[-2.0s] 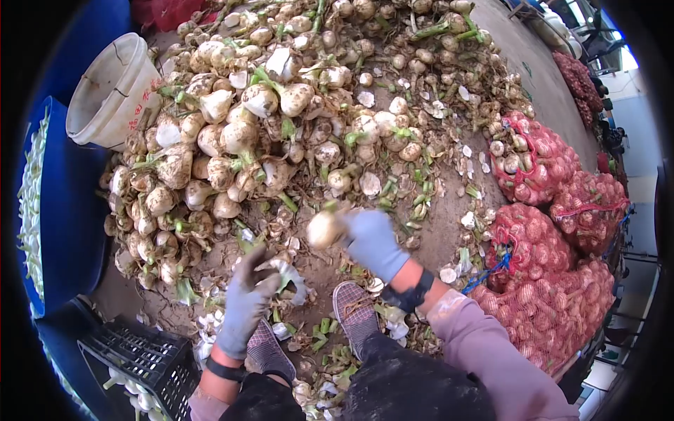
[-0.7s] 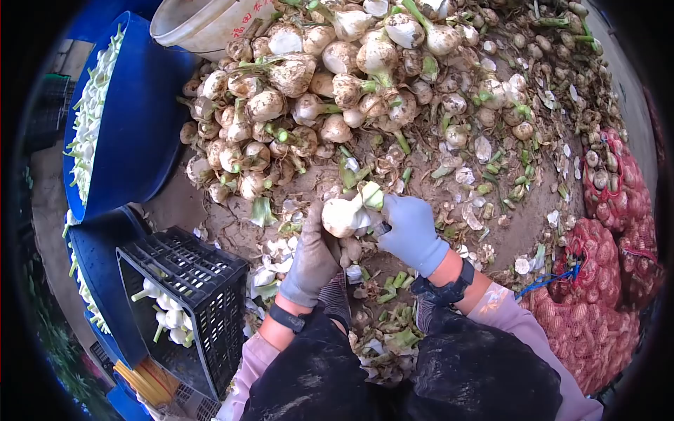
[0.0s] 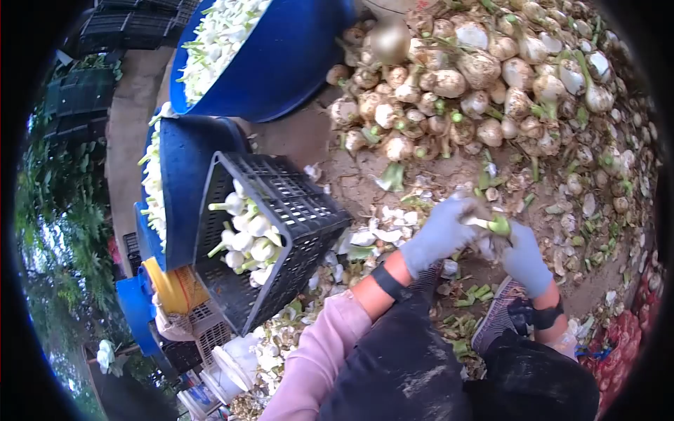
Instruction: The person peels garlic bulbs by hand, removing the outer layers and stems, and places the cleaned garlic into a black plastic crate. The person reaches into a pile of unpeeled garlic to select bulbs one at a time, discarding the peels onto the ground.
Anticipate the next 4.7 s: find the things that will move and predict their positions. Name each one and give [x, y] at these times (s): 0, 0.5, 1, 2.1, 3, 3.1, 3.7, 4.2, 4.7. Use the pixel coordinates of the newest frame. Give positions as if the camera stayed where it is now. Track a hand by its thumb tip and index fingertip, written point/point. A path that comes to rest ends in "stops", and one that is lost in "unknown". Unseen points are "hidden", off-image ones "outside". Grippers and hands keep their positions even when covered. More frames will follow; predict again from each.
garlic bulb with stem: [471, 220] [458, 205] [397, 151] hidden hidden hidden hidden hidden hidden
garlic bulb with stem: hidden hidden hidden [500, 227] [486, 216] [489, 215] [477, 220] [454, 201] hidden
garlic bulb with stem: [583, 155] [583, 155] [583, 155] [583, 155] [583, 155] [583, 155] [583, 155] [583, 155] [540, 185]
left hand: [488, 239]/[490, 214] [453, 187]/[466, 184] [410, 166]/[402, 135] [497, 247]/[508, 204] [480, 198]/[491, 198] [485, 200]/[493, 197] [492, 219]/[488, 219] [457, 196]/[465, 189] [445, 238]/[446, 188]
right hand: [496, 238]/[488, 228] [496, 223]/[499, 189] [489, 274]/[481, 257] [511, 223]/[503, 229] [504, 223]/[509, 218] [504, 221]/[503, 211] [490, 244]/[492, 242] [507, 268]/[509, 242] [554, 198]/[554, 185]

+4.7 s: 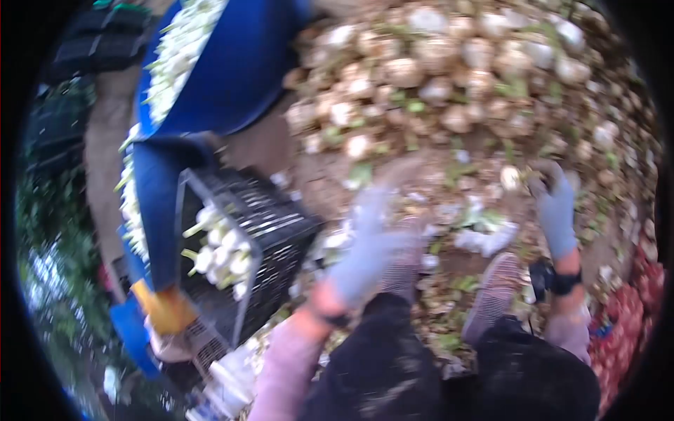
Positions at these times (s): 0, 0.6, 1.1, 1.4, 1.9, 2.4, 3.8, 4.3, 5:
garlic bulb with stem: [518, 167] [456, 209] [450, 207] [451, 213] [449, 203] [446, 200] [457, 213] [162, 44] hidden
garlic bulb with stem: [563, 162] [563, 162] [563, 162] [563, 162] [563, 162] [563, 162] [563, 162] [563, 162] [497, 191]
left hand: [411, 236]/[407, 184] [474, 227]/[475, 183] [477, 225]/[471, 187] [464, 226]/[475, 195] [475, 223]/[464, 176] [470, 202]/[459, 178] [470, 190]/[483, 192] [186, 70]/[209, 32] [497, 211]/[506, 167]
right hand: [532, 180]/[531, 166] [480, 205]/[473, 211] [476, 206]/[473, 215] [480, 212]/[481, 199] [475, 211]/[470, 199] [467, 214]/[464, 197] [516, 233]/[508, 218] [558, 228]/[555, 217] [513, 183]/[504, 195]

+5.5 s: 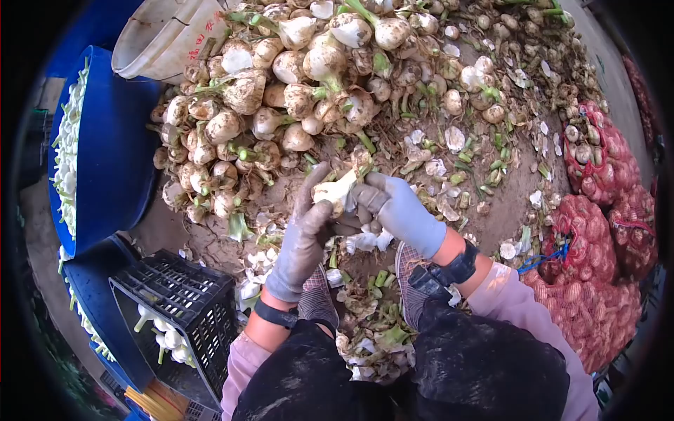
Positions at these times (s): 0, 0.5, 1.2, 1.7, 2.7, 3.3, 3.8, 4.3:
garlic bulb with stem: [331, 196] [325, 203] [323, 220] [62, 192] hidden hidden hidden hidden
garlic bulb with stem: [453, 102] [453, 102] [453, 102] [453, 102] [344, 218] [335, 214] [326, 229] [55, 183]
left hand: [326, 203]/[330, 173] [303, 198]/[333, 183] [313, 200]/[327, 200] [85, 228]/[97, 164] [355, 232]/[342, 192] [330, 213]/[311, 181] [313, 204]/[331, 199] [88, 198]/[84, 157]
right hand: [352, 187]/[353, 204] [349, 203]/[353, 194] [358, 215]/[368, 211] [410, 198]/[404, 180] [357, 209]/[361, 222] [356, 218]/[353, 217] [382, 224]/[382, 216] [443, 163]/[436, 143]

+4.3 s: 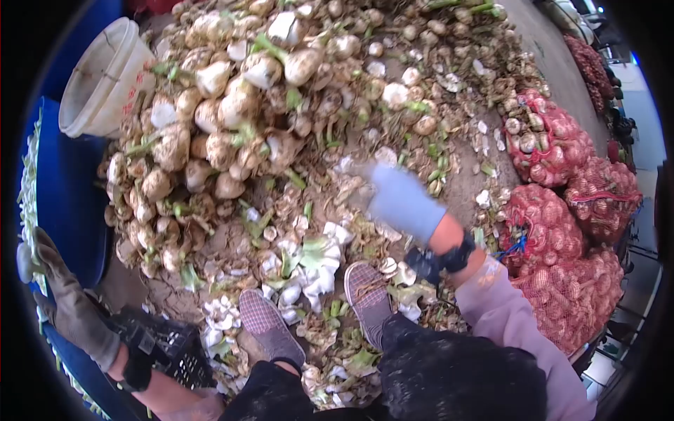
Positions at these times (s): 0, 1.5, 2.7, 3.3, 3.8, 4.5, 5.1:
garlic bulb with stem: [395, 96] [273, 264] [271, 296] hidden hidden hidden hidden
garlic bulb with stem: hidden [371, 132] [371, 132] [373, 133] [260, 254] [271, 261] [275, 261]
left hand: [53, 269]/[43, 232] [286, 276]/[263, 239] [236, 278]/[259, 273] [103, 380]/[87, 368] [282, 261]/[267, 235] [235, 255]/[275, 239] [260, 263]/[247, 242]
right hand: [370, 190]/[360, 170] [284, 258]/[285, 258] [313, 286]/[312, 278] [375, 147]/[366, 120] [301, 245]/[293, 230] [294, 256]/[294, 245] [285, 276]/[277, 276]

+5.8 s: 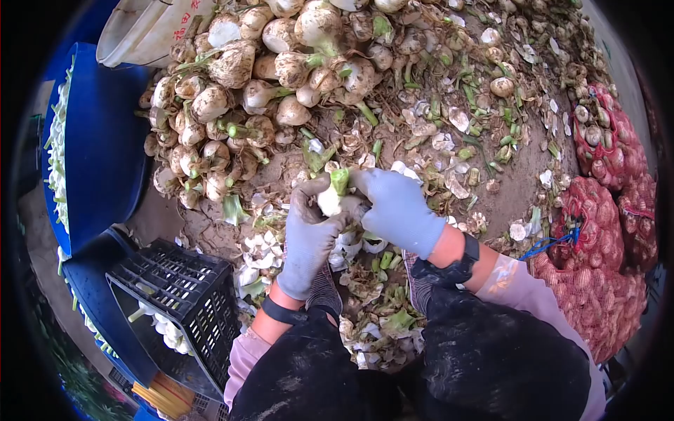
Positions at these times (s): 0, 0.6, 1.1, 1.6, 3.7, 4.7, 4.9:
garlic bulb with stem: [332, 200] [323, 201] [333, 206] [343, 210] hidden hidden hidden
garlic bulb with stem: [501, 87] [501, 87] [501, 87] [501, 87] hidden [354, 190] [337, 198]
left hand: [347, 215]/[325, 182] [344, 207]/[316, 181] [341, 226]/[326, 202] [358, 240]/[353, 228] [63, 237]/[64, 187] [371, 214]/[350, 158] [354, 220]/[331, 164]
right hand: [349, 201]/[353, 185] [348, 197]/[347, 180] [391, 138]/[390, 134] [362, 208]/[365, 198] [405, 169]/[410, 165] [376, 174]/[371, 188] [353, 180]/[351, 195]

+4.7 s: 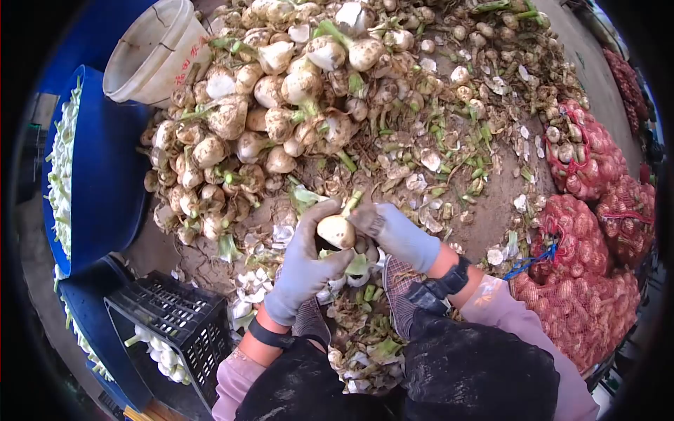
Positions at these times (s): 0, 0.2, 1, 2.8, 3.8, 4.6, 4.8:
garlic bulb with stem: [336, 230] [318, 237] [302, 240] [167, 298] hidden hidden hidden
garlic bulb with stem: hidden hidden hidden hidden [304, 229] [298, 256] [302, 238]
small garlic bulb: hidden hidden hidden hidden [272, 231] [284, 223] [273, 222]
left hand: [348, 251]/[330, 204] [335, 256]/[314, 209] [306, 244]/[296, 217] [158, 313]/[156, 296] [320, 240]/[306, 210] [273, 240]/[297, 228] [292, 249]/[292, 226]
right hand: [352, 217]/[349, 228] [332, 223]/[332, 236] [323, 241]/[314, 236] [382, 242]/[370, 226] [345, 217]/[336, 199] [311, 235]/[315, 247] [317, 226]/[320, 243]

